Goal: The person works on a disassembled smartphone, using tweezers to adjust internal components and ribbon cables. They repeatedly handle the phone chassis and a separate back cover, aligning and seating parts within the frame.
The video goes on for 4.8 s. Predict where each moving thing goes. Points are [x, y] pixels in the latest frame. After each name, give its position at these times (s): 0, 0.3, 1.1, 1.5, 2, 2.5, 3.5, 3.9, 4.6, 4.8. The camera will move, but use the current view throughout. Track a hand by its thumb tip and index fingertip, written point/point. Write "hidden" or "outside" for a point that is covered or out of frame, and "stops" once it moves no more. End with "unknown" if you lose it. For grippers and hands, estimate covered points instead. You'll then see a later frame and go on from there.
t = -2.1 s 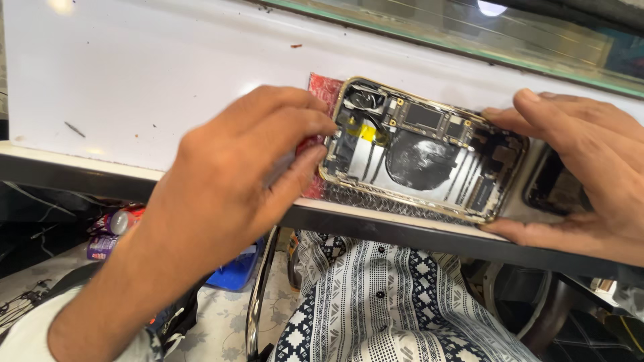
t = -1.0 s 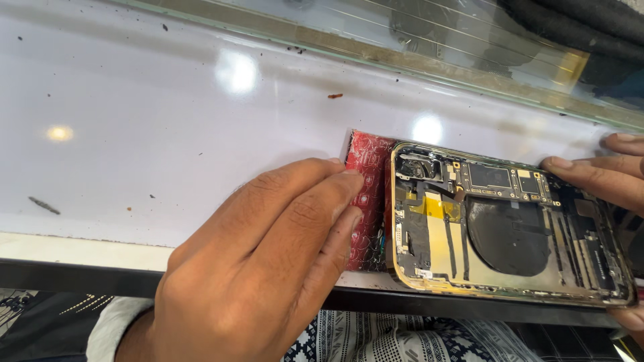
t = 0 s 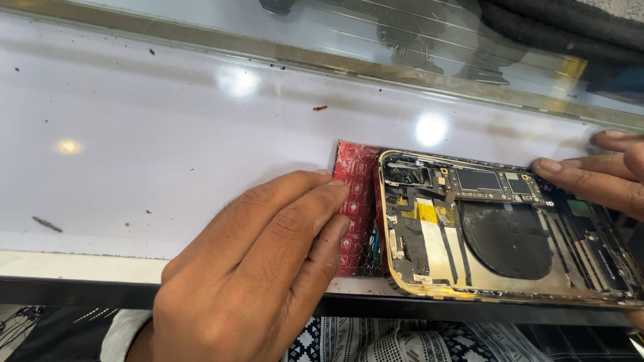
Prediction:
gold open smartphone chassis: [498, 228] [497, 232] [481, 229] [472, 229] [476, 233] [477, 235] [455, 218] [453, 219] [440, 216] [446, 234]
left hand: [346, 218]/[336, 189] [345, 218]/[336, 186] [347, 217]/[334, 186] [341, 217]/[332, 182] [341, 218]/[331, 186] [345, 220]/[332, 188] [338, 212]/[330, 184] [340, 216]/[331, 184] [337, 228]/[333, 188] [352, 216]/[348, 168]
right hand: [543, 262]/[540, 174] [545, 266]/[540, 176] [542, 297]/[552, 178] [550, 296]/[547, 173] [551, 296]/[550, 173] [554, 295]/[549, 174] [524, 281]/[574, 183] [529, 289]/[561, 188] [515, 291]/[544, 184] [515, 292]/[536, 184]

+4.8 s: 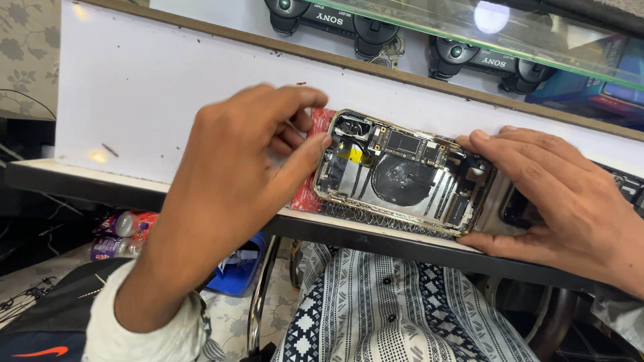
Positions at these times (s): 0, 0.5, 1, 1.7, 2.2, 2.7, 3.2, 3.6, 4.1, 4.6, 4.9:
left hand: [321, 139]/[320, 101] [320, 143]/[321, 120] [344, 147]/[323, 115] [324, 146]/[320, 106] [301, 168]/[321, 126] [304, 146]/[316, 136] [303, 141]/[310, 139] [305, 166]/[310, 135] [304, 139]/[309, 135] [321, 143]/[327, 110] [326, 160]/[343, 118]
right hand: [470, 246]/[479, 139] [465, 244]/[474, 142] [461, 239]/[469, 140] [460, 238]/[468, 136] [458, 236]/[465, 133] [460, 237]/[467, 135] [463, 240]/[467, 134] [461, 238]/[469, 133] [464, 240]/[467, 136] [464, 238]/[483, 140] [466, 227]/[499, 144]

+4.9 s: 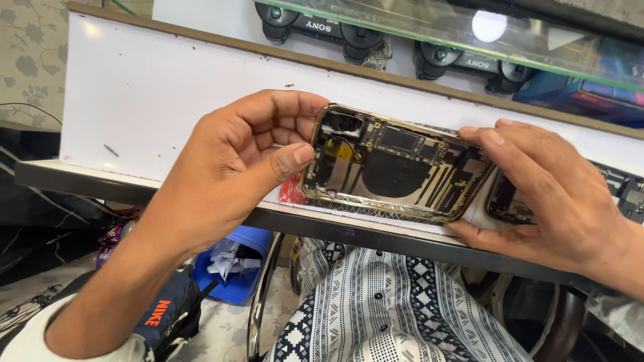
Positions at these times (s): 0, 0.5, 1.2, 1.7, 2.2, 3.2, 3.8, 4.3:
gold open smartphone chassis: [396, 164] [436, 176] [496, 187] [482, 199] [462, 239] [454, 253] stops
left hand: [310, 152]/[328, 110] [364, 169]/[384, 122] [406, 146]/[418, 104] [399, 152]/[406, 111] [384, 199]/[380, 178] [376, 218]/[371, 213] [379, 223]/[370, 210] [378, 224]/[369, 212]
right hand: [458, 221]/[486, 134] [455, 212]/[483, 113] [570, 272]/[478, 185] [531, 272]/[474, 163] [493, 276]/[484, 163] [484, 279]/[479, 179] [488, 281]/[476, 180] [486, 283]/[472, 183]

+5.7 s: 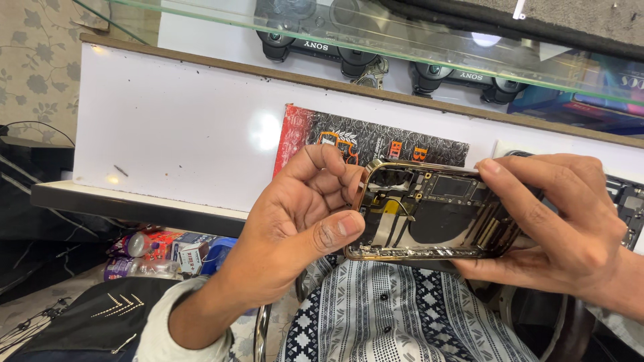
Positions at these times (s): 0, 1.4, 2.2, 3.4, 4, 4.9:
gold open smartphone chassis: [438, 213] [426, 187] [423, 189] [424, 185] [416, 188] [407, 188]
left hand: [354, 223]/[347, 175] [327, 182]/[339, 174] [332, 178]/[328, 187] [350, 183]/[359, 142] [342, 182]/[354, 131] [325, 192]/[349, 155]
right hand: [452, 257]/[486, 171] [445, 246]/[461, 154] [439, 246]/[451, 153] [440, 259]/[450, 157] [383, 204]/[381, 155] [381, 186]/[382, 160]

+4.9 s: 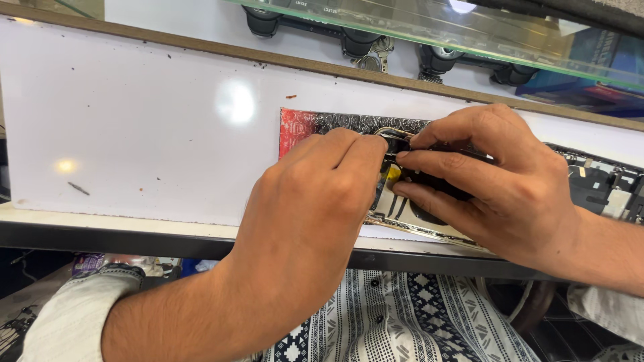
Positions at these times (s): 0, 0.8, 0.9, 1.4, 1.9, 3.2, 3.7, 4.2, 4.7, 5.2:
gold open smartphone chassis: [438, 191] [448, 185] [448, 184] [456, 182] [448, 171] [440, 187] [440, 181] [434, 185] [438, 183] [451, 181]
left hand: [341, 198]/[371, 155] [350, 175]/[367, 149] [345, 174]/[365, 145] [374, 180]/[393, 148] [367, 181]/[389, 137] [351, 198]/[357, 164] [365, 188]/[374, 150] [369, 182]/[382, 144] [359, 190]/[380, 146] [377, 169]/[386, 140]
right hand: [401, 186]/[404, 157] [413, 179]/[415, 147] [414, 180]/[416, 147] [413, 182]/[421, 145] [417, 181]/[410, 144] [397, 150]/[394, 133] [408, 181]/[409, 148] [408, 186]/[411, 151] [412, 180]/[411, 157] [420, 178]/[417, 153]

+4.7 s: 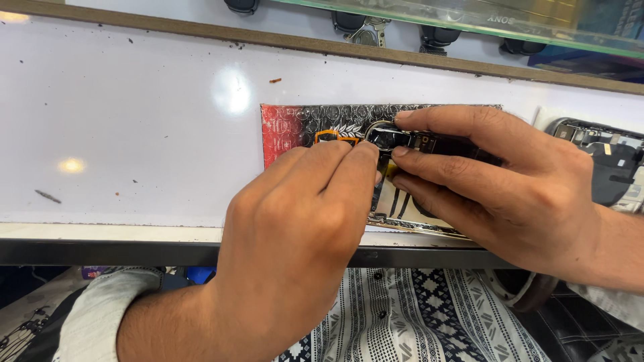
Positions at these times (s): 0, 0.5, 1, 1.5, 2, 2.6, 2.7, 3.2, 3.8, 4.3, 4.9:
gold open smartphone chassis: [433, 186] [446, 184] [455, 182] [456, 177] [463, 181] [463, 185] [464, 184] [444, 187] [443, 192] [437, 192] [444, 193]
left hand: [343, 196]/[365, 146] [361, 174]/[369, 142] [389, 179]/[401, 156] [410, 183]/[394, 152] [406, 158]/[412, 123] [415, 151]/[413, 127] [416, 152]/[414, 118] [392, 146]/[376, 101] [394, 148]/[365, 92] [387, 141]/[356, 94] [378, 146]/[366, 109]
right hand: [404, 180]/[402, 155] [413, 178]/[409, 150] [413, 183]/[408, 149] [420, 190]/[417, 158] [420, 190]/[422, 159] [422, 189]/[423, 160] [418, 188]/[419, 161] [409, 191]/[410, 162] [412, 194]/[405, 163] stops

